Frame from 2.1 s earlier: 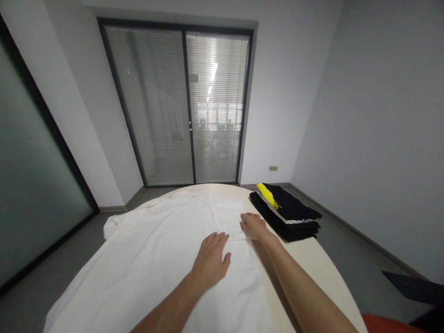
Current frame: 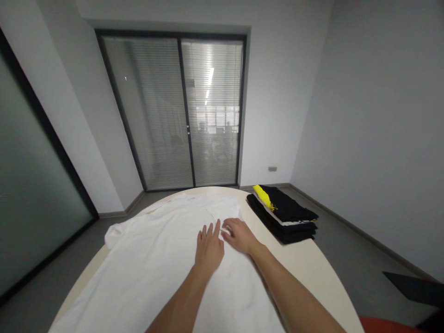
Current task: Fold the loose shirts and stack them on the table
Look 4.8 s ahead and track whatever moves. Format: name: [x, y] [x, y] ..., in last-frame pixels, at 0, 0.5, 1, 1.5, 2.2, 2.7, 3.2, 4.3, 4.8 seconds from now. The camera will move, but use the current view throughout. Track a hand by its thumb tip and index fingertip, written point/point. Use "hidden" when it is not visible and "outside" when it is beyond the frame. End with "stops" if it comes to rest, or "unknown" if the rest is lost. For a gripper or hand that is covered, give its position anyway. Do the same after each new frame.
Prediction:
white T-shirt: [175, 261] [176, 260] [177, 261] [178, 265] [174, 265] [170, 269] [168, 272] [176, 268] [191, 262]
left hand: [217, 241]/[218, 221] [224, 241]/[225, 228] [231, 262]/[230, 238] [236, 266]/[235, 244] [210, 248]/[208, 231] [203, 241]/[205, 225] [207, 236]/[212, 233] [211, 243]/[212, 230] [226, 238]/[225, 226]
right hand: [224, 231]/[223, 228] [238, 223]/[242, 217] [245, 225]/[251, 227] [247, 224]/[252, 221] [224, 217]/[225, 210] [218, 254]/[223, 254] [218, 305]/[228, 294] [234, 237]/[228, 232] [244, 227]/[241, 227]

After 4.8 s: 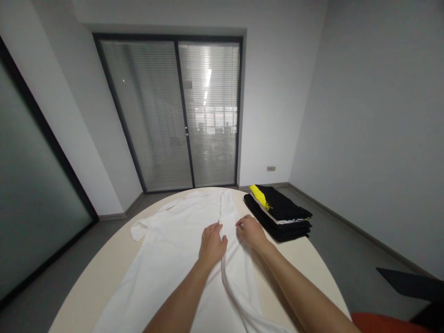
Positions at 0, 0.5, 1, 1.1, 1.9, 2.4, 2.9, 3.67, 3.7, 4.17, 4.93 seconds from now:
white T-shirt: [189, 261] [190, 251] [189, 247] [189, 246] [187, 253] [189, 256] [190, 253] [192, 266] stops
left hand: [223, 237]/[222, 226] [222, 237]/[224, 227] [217, 234]/[220, 225] [214, 233]/[219, 225] [217, 237]/[219, 231] [224, 253]/[220, 235] [221, 239]/[222, 229] [247, 308]/[254, 308] [246, 309]/[254, 310] outside outside
right hand: [240, 226]/[237, 226] [220, 206]/[226, 204] [222, 199]/[225, 198] [221, 196]/[223, 197] [222, 215]/[220, 212] [216, 224]/[220, 214] [222, 221]/[221, 211] [245, 248]/[249, 248] [245, 248]/[249, 249] [245, 247]/[250, 249] [246, 249]/[253, 252]

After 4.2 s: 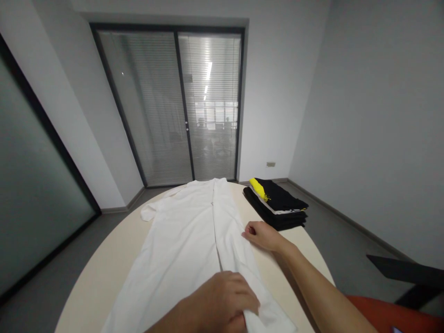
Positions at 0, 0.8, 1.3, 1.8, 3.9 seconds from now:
left hand: [243, 319]/[256, 320] outside unknown
right hand: [244, 235]/[249, 237] [245, 236]/[251, 239] [245, 232]/[249, 232] [244, 232]/[242, 228] [235, 237]/[232, 224]

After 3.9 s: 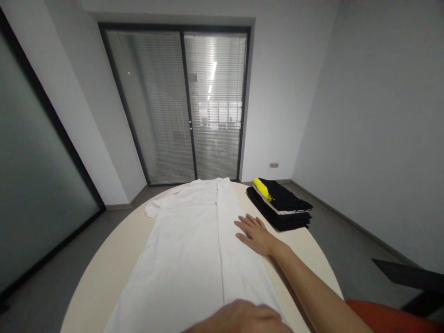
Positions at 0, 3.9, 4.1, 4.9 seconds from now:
white T-shirt: [198, 252] [209, 246] [212, 246] [210, 242]
right hand: [238, 235]/[235, 223] [231, 214]/[235, 206] stops

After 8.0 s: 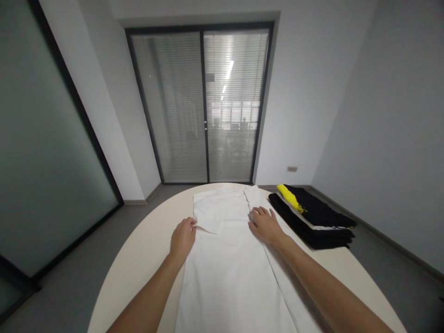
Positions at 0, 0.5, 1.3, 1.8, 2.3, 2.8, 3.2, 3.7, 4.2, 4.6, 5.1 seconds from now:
white T-shirt: [230, 255] [232, 255] [230, 245] [233, 240] [233, 244] [234, 246] [231, 244] [230, 240] [231, 241] [232, 243] [234, 247]
left hand: [192, 228]/[194, 224] [189, 229]/[194, 227] [194, 226]/[193, 222] [195, 225]/[193, 219] [193, 224]/[195, 221] [193, 226]/[195, 220] [194, 227]/[196, 223] [198, 230]/[208, 231] [192, 227]/[197, 223] stops
right hand: [249, 222]/[249, 214] [210, 234]/[207, 233] [204, 203]/[204, 197] [202, 190]/[203, 192] [219, 200]/[222, 199] [225, 201]/[224, 200] [207, 202]/[207, 195] [199, 193]/[204, 190] [204, 195]/[199, 190] [201, 202]/[201, 200] [198, 206]/[203, 206]

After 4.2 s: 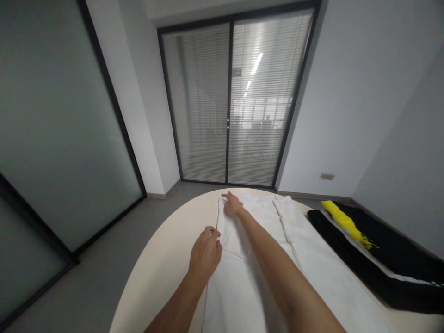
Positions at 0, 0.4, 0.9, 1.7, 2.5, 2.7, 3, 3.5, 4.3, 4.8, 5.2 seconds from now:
white T-shirt: [261, 266] [262, 270] [265, 277] [291, 287] [300, 285] [298, 279] [295, 274] [295, 274] [298, 289] [290, 278] [290, 274]
left hand: [216, 242]/[221, 237] [216, 242]/[216, 235] [222, 248]/[219, 237] [254, 295]/[277, 301] outside outside outside outside [269, 313]/[283, 305] [281, 308]/[290, 313] [289, 324]/[302, 310]
right hand: [228, 203]/[222, 196] [224, 211]/[223, 208] [222, 217]/[226, 217] [256, 218]/[255, 214] [262, 223]/[258, 210] [259, 218]/[256, 206] [258, 214]/[255, 202] [266, 217]/[263, 200] [279, 244]/[276, 228] [266, 217]/[269, 219] [268, 212]/[270, 210]

